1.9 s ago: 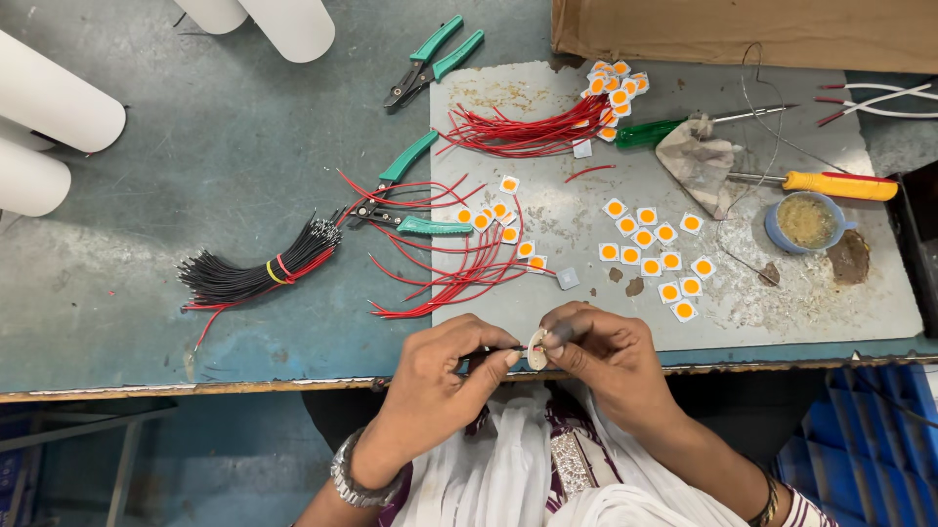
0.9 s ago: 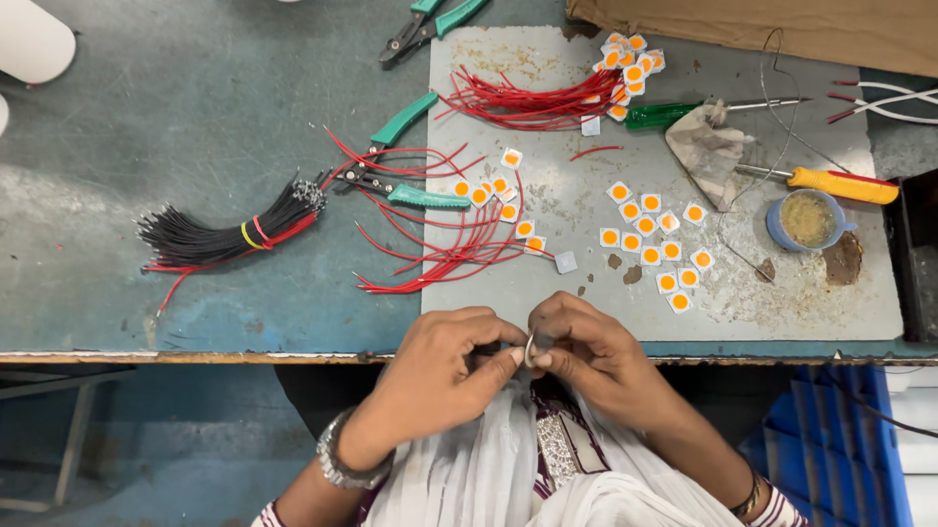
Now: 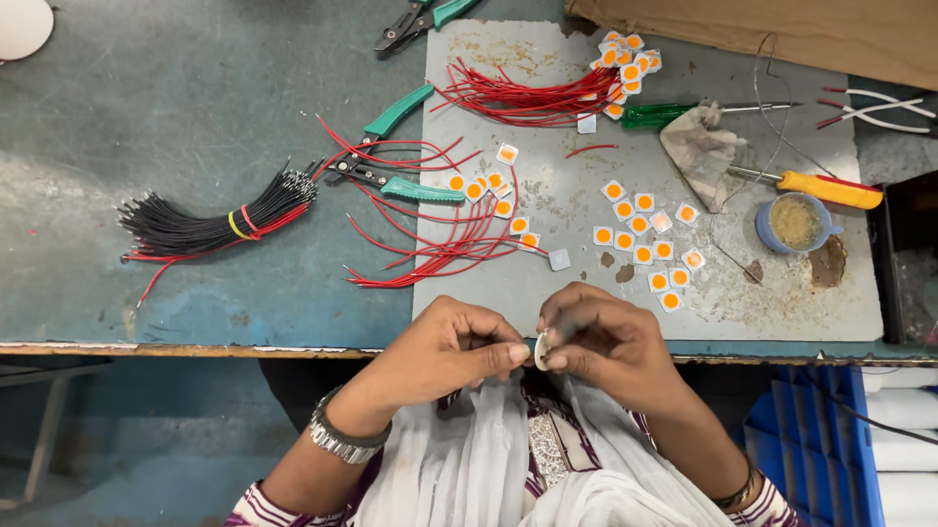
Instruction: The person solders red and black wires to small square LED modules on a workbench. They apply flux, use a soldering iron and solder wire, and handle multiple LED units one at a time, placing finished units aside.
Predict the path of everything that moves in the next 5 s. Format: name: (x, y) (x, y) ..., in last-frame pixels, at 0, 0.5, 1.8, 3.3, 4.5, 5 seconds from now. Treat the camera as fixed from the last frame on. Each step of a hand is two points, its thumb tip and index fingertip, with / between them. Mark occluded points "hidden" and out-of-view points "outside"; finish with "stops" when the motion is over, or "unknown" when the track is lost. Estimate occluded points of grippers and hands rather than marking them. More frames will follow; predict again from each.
round white LED module with black cable: (541, 351) (544, 332) (537, 307) (578, 314) (558, 302) (548, 294)
left hand: (520, 355)/(523, 365) (512, 341)/(511, 344) (509, 317)/(512, 317) (561, 330)/(556, 320) (544, 317)/(535, 311) (529, 308)/(534, 302)
right hand: (554, 360)/(555, 343) (562, 327)/(550, 310) (551, 304)/(534, 286) (581, 320)/(575, 289) (566, 299)/(552, 278) (560, 290)/(547, 269)

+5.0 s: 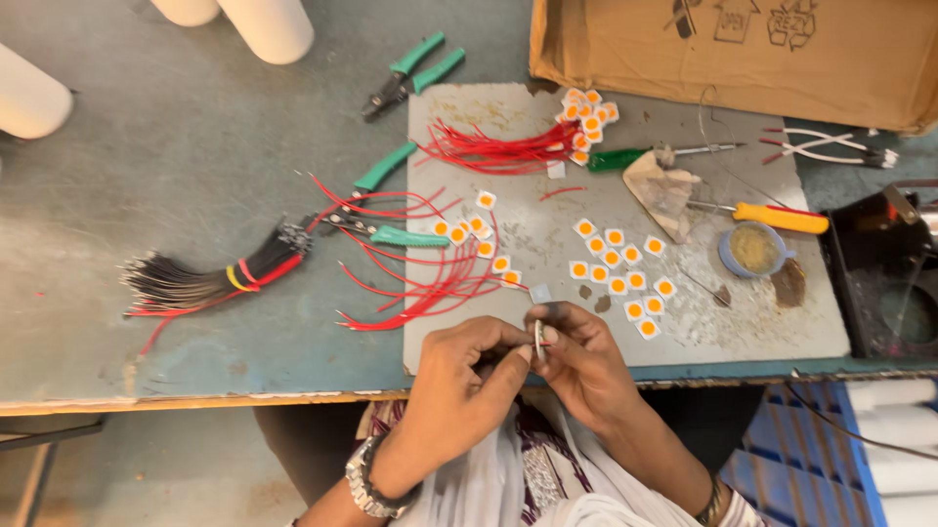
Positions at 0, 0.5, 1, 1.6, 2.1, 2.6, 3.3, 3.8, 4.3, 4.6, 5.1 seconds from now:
round white LED module with black cable: (539, 340) (515, 344) (498, 372) (503, 354) (507, 353) (514, 351) (507, 336) (510, 334) (512, 334) (497, 335) (507, 331)
left hand: (521, 355)/(526, 349) (493, 352)/(487, 321) (463, 379)/(469, 380) (479, 356)/(485, 335) (504, 362)/(500, 348) (504, 351)/(503, 336) (496, 333)/(495, 322) (497, 330)/(500, 317) (503, 333)/(504, 322) (491, 334)/(491, 321) (499, 331)/(498, 318)
right hand: (551, 335)/(538, 316) (531, 338)/(526, 325) (510, 366)/(503, 355) (515, 359)/(514, 346) (520, 356)/(522, 344) (520, 375)/(531, 350) (511, 359)/(529, 340) (511, 359)/(532, 341) (508, 358)/(526, 335) (618, 293)/(686, 262) (695, 274)/(809, 232)

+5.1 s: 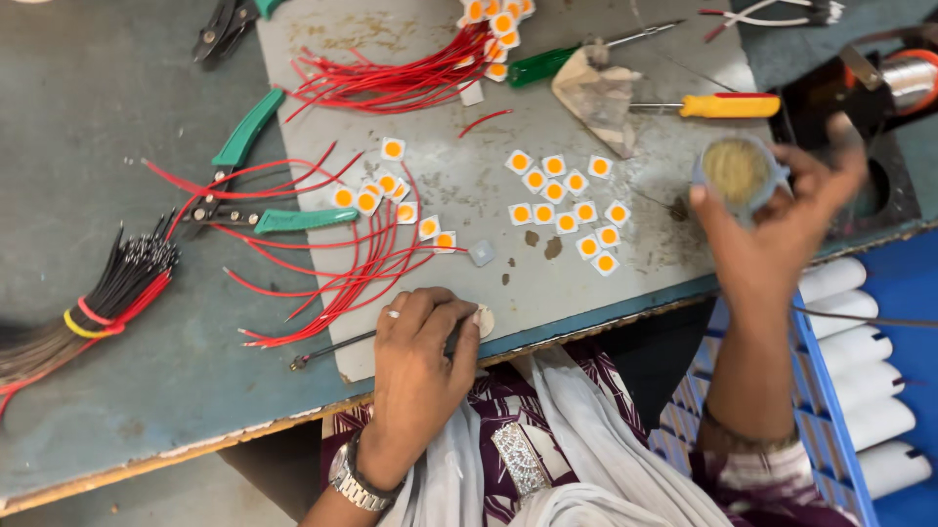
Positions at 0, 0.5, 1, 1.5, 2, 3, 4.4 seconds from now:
round white LED module with black cable: (482, 321) (476, 316) (475, 310) (478, 304) (479, 299) (482, 295) (488, 292)
small blue flux cup: (734, 174) (494, 293) (478, 283) (484, 280) (492, 275) (502, 281) (678, 178)
left hand: (473, 322)/(469, 307) (466, 318)/(463, 305) (467, 310)/(463, 302) (469, 304)/(464, 299) (471, 301)/(465, 294) (473, 296)/(467, 289) (481, 295)/(475, 288)
right hand: (686, 201)/(825, 128) (534, 338)/(551, 203) (525, 328)/(533, 187) (525, 326)/(532, 187) (528, 321)/(532, 185) (532, 324)/(526, 190) (667, 216)/(766, 115)

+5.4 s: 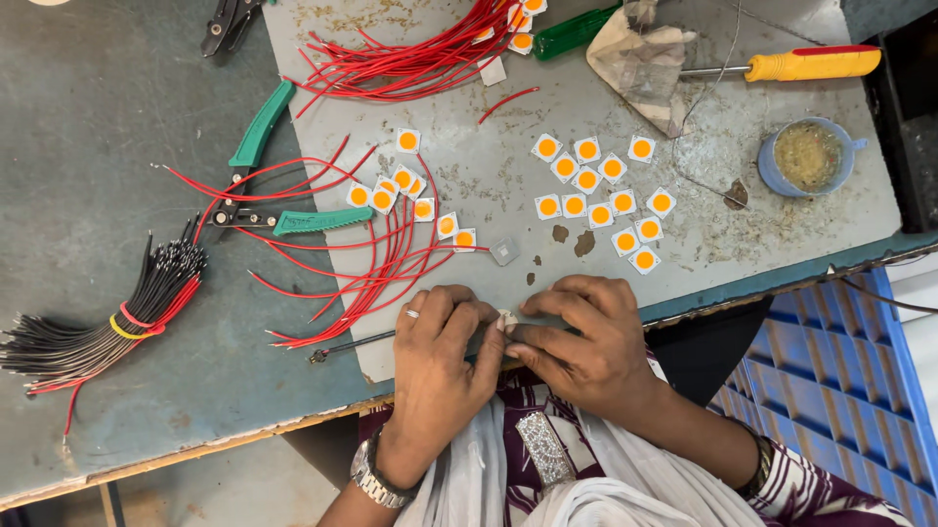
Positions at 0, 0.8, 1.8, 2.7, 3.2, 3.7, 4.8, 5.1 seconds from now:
round white LED module with black cable: (506, 322) (504, 325) (512, 329) (514, 331) (514, 329) (467, 333) (490, 322) (491, 322)
blue-handled soldering iron: hidden hidden hidden hidden hidden hidden (879, 292) (733, 318)
left hand: (497, 328)/(489, 317) (498, 338)/(485, 332) (500, 340)/(490, 330) (502, 339)/(492, 333) (504, 340)/(493, 335) (453, 340)/(443, 331) (479, 333)/(466, 326) (481, 333)/(469, 328)
right hand: (512, 353)/(521, 331) (520, 350)/(527, 330) (524, 353)/(536, 336) (527, 353)/(535, 335) (530, 353)/(537, 333) (821, 245)/(882, 234) (898, 317)/(917, 317) (704, 309)/(721, 297)

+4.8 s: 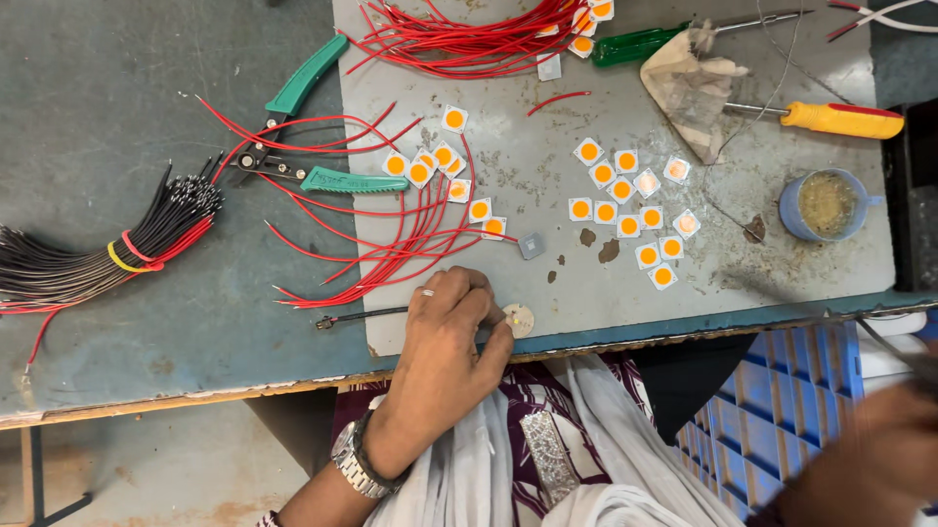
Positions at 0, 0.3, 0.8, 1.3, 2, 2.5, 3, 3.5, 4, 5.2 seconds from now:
blue-handled soldering iron: (872, 348) (755, 350) (725, 328) (728, 337) (726, 336) (734, 332) (720, 312) (576, 296) (563, 295) (555, 287)
left hand: (504, 329)/(493, 321) (505, 330)/(496, 323) (505, 326)/(495, 319) (507, 325)/(497, 320) (507, 324)/(500, 321) (510, 325)/(500, 322) (509, 324)/(499, 319) (502, 303)/(496, 288) (499, 300)/(493, 296) (492, 330)/(499, 318)
right hand: (887, 373)/(902, 376) (729, 337)/(743, 329) (668, 313)/(676, 308) (658, 320)/(674, 311) (651, 320)/(663, 314) (676, 318)/(688, 306) (691, 326)/(700, 288) (520, 333)/(557, 301) (521, 323)/(545, 296) (522, 319)/(531, 287)

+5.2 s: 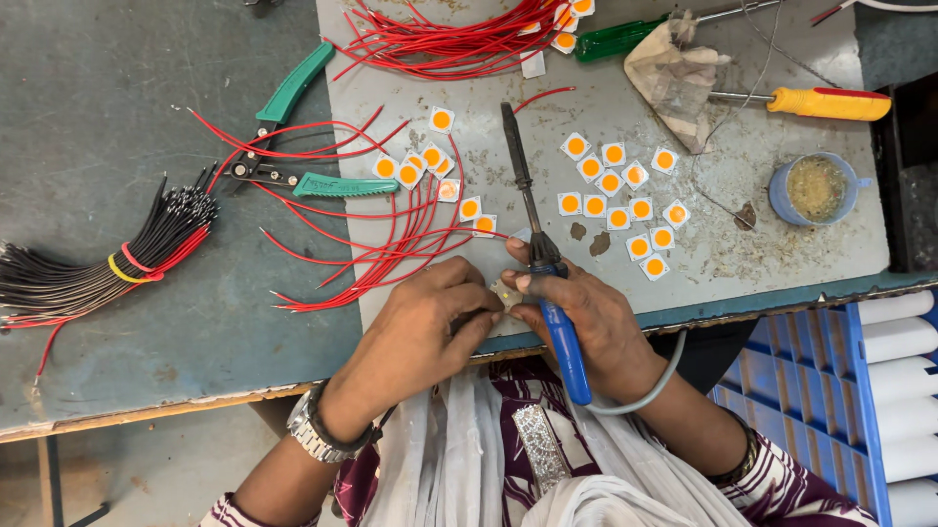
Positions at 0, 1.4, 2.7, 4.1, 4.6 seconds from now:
round white LED module with black cable: (506, 297) (499, 296) (522, 290) (512, 275) (512, 273)
small blue flux cup: (813, 190) (813, 190) (794, 206) (546, 281) (548, 278)
blue-handled soldering iron: (548, 278) (539, 287) (896, 231) (632, 253) (632, 252)
left hand: (488, 323)/(495, 311) (488, 320)/(484, 307) (511, 307)/(507, 295) (505, 307)/(510, 288) (507, 305)/(510, 288)
right hand: (518, 311)/(524, 278) (508, 314)/(521, 291) (735, 235)/(876, 211) (551, 325)/(607, 258) (552, 322)/(606, 255)

